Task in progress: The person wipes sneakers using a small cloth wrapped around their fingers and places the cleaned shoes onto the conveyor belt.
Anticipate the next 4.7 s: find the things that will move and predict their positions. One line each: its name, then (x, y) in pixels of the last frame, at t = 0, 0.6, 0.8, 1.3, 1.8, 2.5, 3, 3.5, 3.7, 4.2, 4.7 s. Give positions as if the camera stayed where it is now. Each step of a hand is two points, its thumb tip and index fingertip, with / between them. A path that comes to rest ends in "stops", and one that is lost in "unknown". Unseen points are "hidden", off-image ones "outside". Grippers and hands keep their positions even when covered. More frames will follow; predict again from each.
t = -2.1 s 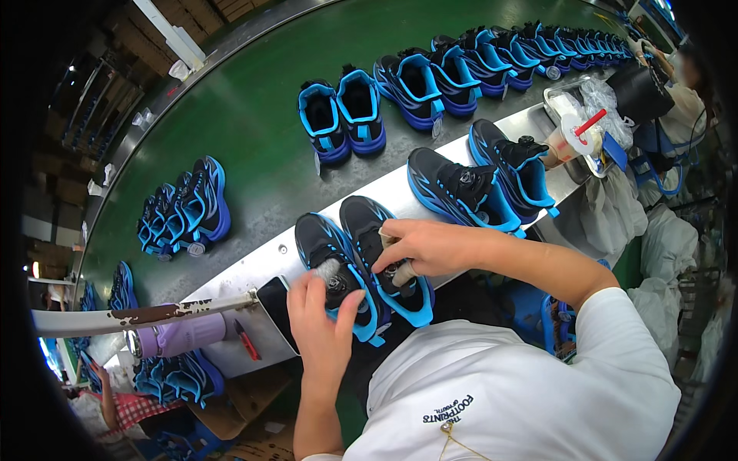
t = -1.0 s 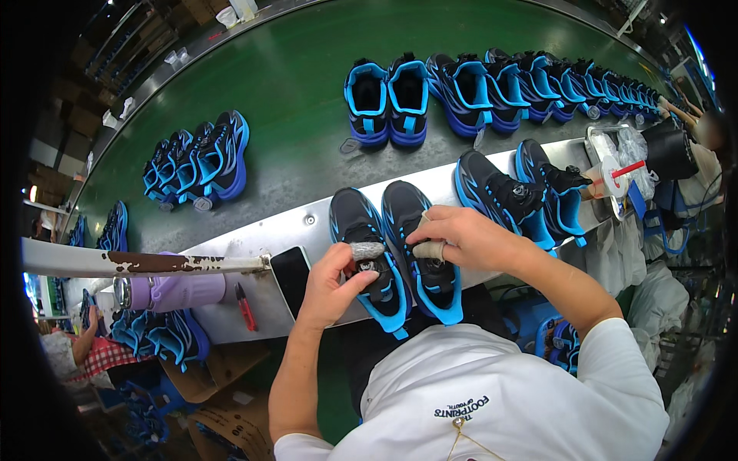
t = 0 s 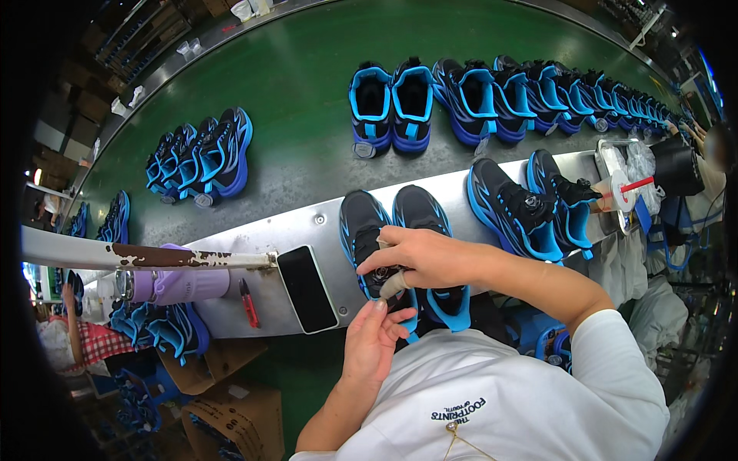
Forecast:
black and blue sneaker: (374, 256) (376, 251) (376, 251) (376, 251) (376, 251) (376, 251) (376, 251) (387, 247) (310, 185) (247, 142) (247, 142)
black and blue sneaker: (430, 248) (430, 248) (432, 246) (440, 246) (447, 247) (465, 252) (474, 253) (482, 261) (392, 193) (296, 124) (296, 124)
black and blue sneaker: (370, 111) (370, 111) (370, 111) (370, 111) (370, 111) (370, 111) (370, 111) (370, 111) (370, 111) (346, 82) (394, 205)
black and blue sneaker: (412, 106) (412, 106) (412, 106) (412, 106) (412, 106) (412, 106) (412, 106) (412, 106) (412, 106) (388, 113) (441, 205)
left hand: (377, 301)/(392, 293) (419, 320)/(436, 310) (453, 300)/(462, 292) (463, 302)/(472, 289) (467, 261)/(435, 246) (469, 281)/(468, 257) (471, 332)/(469, 325) (450, 313)/(440, 285) (374, 249)/(361, 220) (315, 102)/(320, 80) (436, 262)/(432, 261)
right hand: (391, 288)/(373, 272) (454, 269)/(438, 247) (450, 284)/(435, 263) (449, 276)/(445, 253) (457, 284)/(449, 238) (467, 291)/(455, 244) (466, 277)/(463, 257) (499, 242)/(490, 223) (488, 216)/(479, 200) (398, 146)/(398, 120) (487, 250)/(475, 236)

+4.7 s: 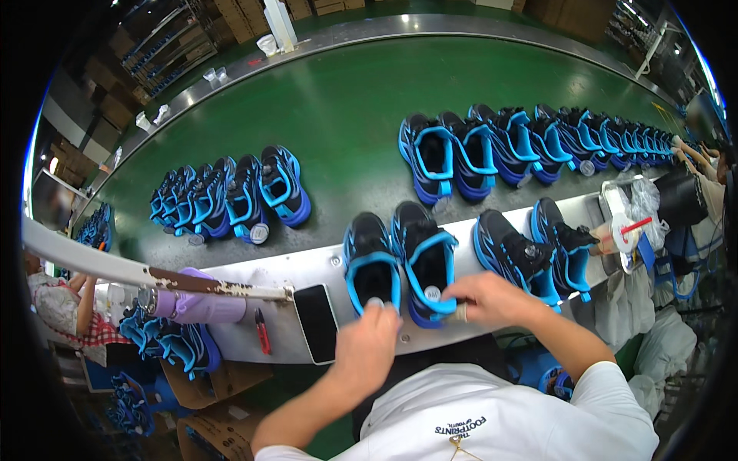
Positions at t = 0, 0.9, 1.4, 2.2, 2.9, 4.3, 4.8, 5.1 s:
black and blue sneaker: (371, 265) (387, 316) (387, 319) (394, 328) (383, 302) (390, 291) stops
black and blue sneaker: (424, 263) (438, 309) (442, 306) (447, 314) (446, 311) (450, 288) stops
left hand: (399, 324)/(394, 323) (381, 327)/(390, 309) (387, 343)/(398, 336) (406, 337)/(404, 329) (399, 302)/(394, 289) (464, 325)/(469, 315) stops
right hand: (453, 314)/(442, 300) (443, 312)/(414, 289) (457, 331)/(436, 309) (452, 324)/(438, 310) (445, 318)/(429, 302) (464, 315)/(453, 300) stops

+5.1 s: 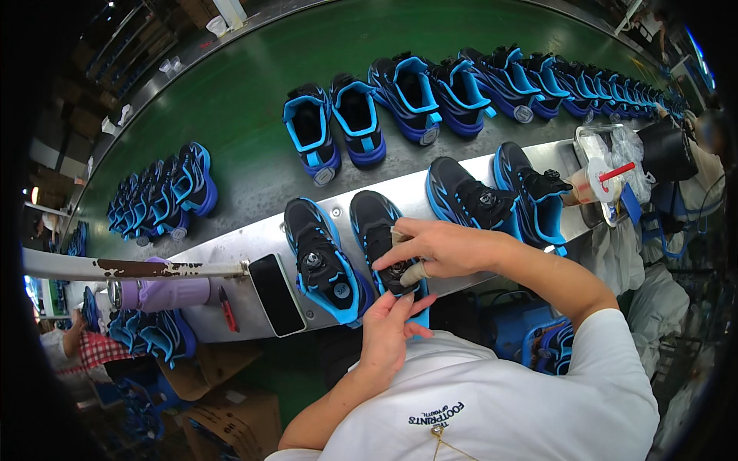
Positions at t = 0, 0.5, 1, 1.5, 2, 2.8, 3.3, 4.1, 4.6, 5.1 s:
black and blue sneaker: (323, 260) (323, 260) (321, 259) (343, 267) (348, 266) (347, 266) (338, 257) (336, 258) (334, 256) (333, 252)
black and blue sneaker: (385, 252) (385, 251) (380, 274) (379, 257) stops
left hand: (410, 295)/(417, 284) (409, 293)/(417, 282) (332, 263)/(318, 250) (349, 272)/(343, 251) (359, 275)/(346, 248) (351, 282)/(349, 263) (350, 292)/(365, 286) stops
right hand: (406, 280)/(385, 265) (405, 280)/(390, 263) (355, 240)/(344, 222) (311, 232)/(310, 212) (311, 229)/(312, 217) (309, 222)/(310, 218) (357, 277)/(329, 269) (353, 278)/(341, 263) (354, 275)/(339, 263) (344, 281)/(339, 264)

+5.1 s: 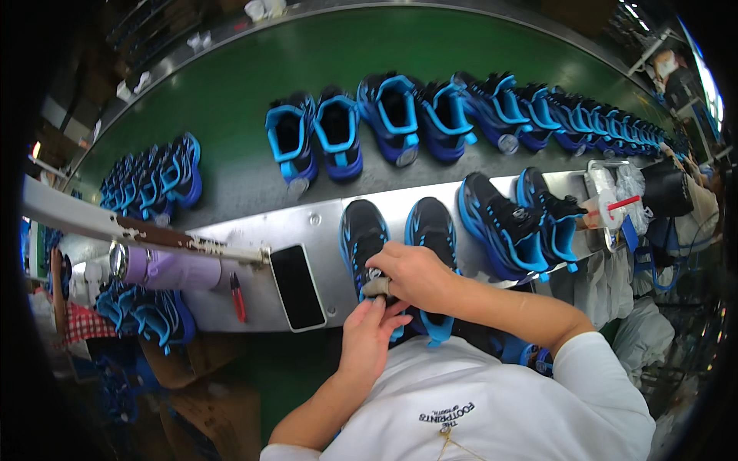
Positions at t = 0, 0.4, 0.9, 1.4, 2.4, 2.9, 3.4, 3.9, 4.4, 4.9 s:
black and blue sneaker: (369, 260) (388, 267) (363, 241) (270, 178) (275, 147) stops
black and blue sneaker: (432, 263) (450, 266) (414, 239) (327, 186) (315, 137) stops
black and blue sneaker: (292, 139) (292, 139) (292, 139) (361, 101) (376, 261) (373, 257) (390, 264) (389, 266) (399, 264) (397, 264)
black and blue sneaker: (338, 133) (338, 133) (325, 134) (407, 116) (420, 255) (428, 251) (438, 264) (439, 265) (450, 263) (449, 262)
black and blue sneaker: (390, 118) (388, 106) (436, 94) stops
black and blue sneaker: (443, 120) (449, 115) (479, 109) stops
left hand: (380, 301)/(392, 295) (434, 334)/(427, 315) (418, 296)/(408, 294) (332, 225)/(326, 230) (364, 274)/(372, 249) (367, 284)/(377, 277) (380, 275)/(374, 262) (389, 277)/(379, 268) (402, 280)/(404, 263) (405, 284)/(397, 271)
right hand: (376, 290)/(372, 273) (386, 151)/(385, 142) (339, 150)/(342, 122) (389, 143)/(388, 120) (425, 273)/(407, 242) (446, 278)/(427, 255) (422, 279)/(411, 260) (437, 278)/(429, 266) (443, 279)/(434, 266) (448, 281)/(443, 264)

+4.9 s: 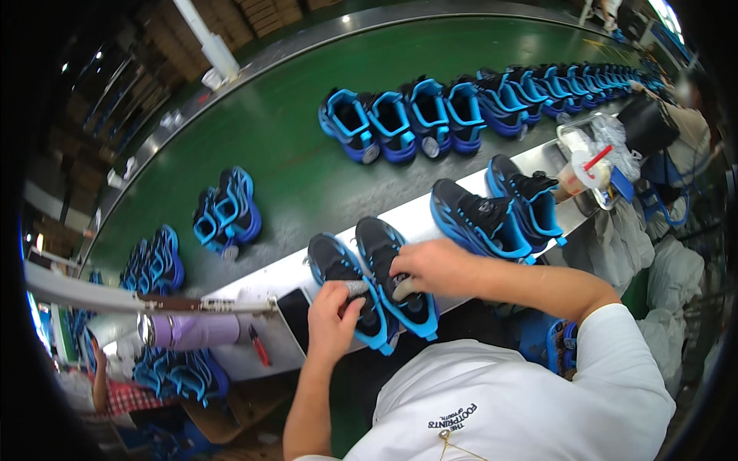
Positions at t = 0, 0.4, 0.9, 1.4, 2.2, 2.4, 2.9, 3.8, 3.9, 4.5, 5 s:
black and blue sneaker: (349, 288) (340, 293) (340, 293) (340, 293) (347, 299) (351, 295) (349, 305) (357, 299) (357, 296) (354, 295) (354, 290)
left hand: (362, 304)/(352, 294) (409, 325)/(417, 319) (407, 307)/(418, 300) (411, 308)/(420, 301) (359, 303)/(345, 287) (357, 302)/(348, 281) (359, 310)/(347, 294) (365, 311)/(361, 288) (371, 310)/(362, 289) (348, 321)/(348, 310) (360, 327)/(373, 317)
right hand: (400, 292)/(392, 278) (402, 295)/(389, 284) (405, 293)/(391, 279) (406, 299)/(391, 289) (341, 275)/(333, 259) (320, 270)/(314, 254) (315, 276)/(304, 264) (325, 267)/(314, 255) (326, 265)/(315, 254) (344, 261)/(335, 252) (368, 305)/(351, 297)

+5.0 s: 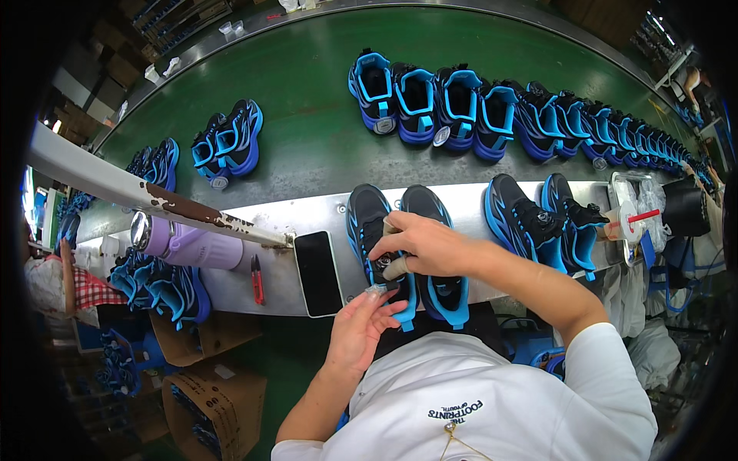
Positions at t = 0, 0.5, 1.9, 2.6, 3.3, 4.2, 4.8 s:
black and blue sneaker: (381, 251) (380, 253) (387, 255) (384, 254) (380, 252) (393, 255) (252, 114)
black and blue sneaker: (437, 260) (437, 260) (437, 260) (437, 260) (437, 260) (444, 254) (290, 110)
black and blue sneaker: (457, 108) (457, 108) (457, 108) (457, 108) (457, 108) (457, 108) (412, 111)
black and blue sneaker: (496, 120) (496, 120) (496, 120) (496, 120) (496, 120) (496, 120) (453, 115)
left hand: (373, 293)/(389, 287) (369, 292)/(377, 285) (409, 275)/(379, 272) (382, 298)/(397, 299) (383, 300)/(396, 301) (448, 296)/(437, 295) (299, 114)/(290, 114)
right hand: (391, 272)/(375, 257) (395, 239)/(382, 221) (411, 282)/(382, 244) (400, 275)/(386, 256) (396, 277)/(382, 261) (445, 274)/(435, 252) (429, 139)/(439, 122)

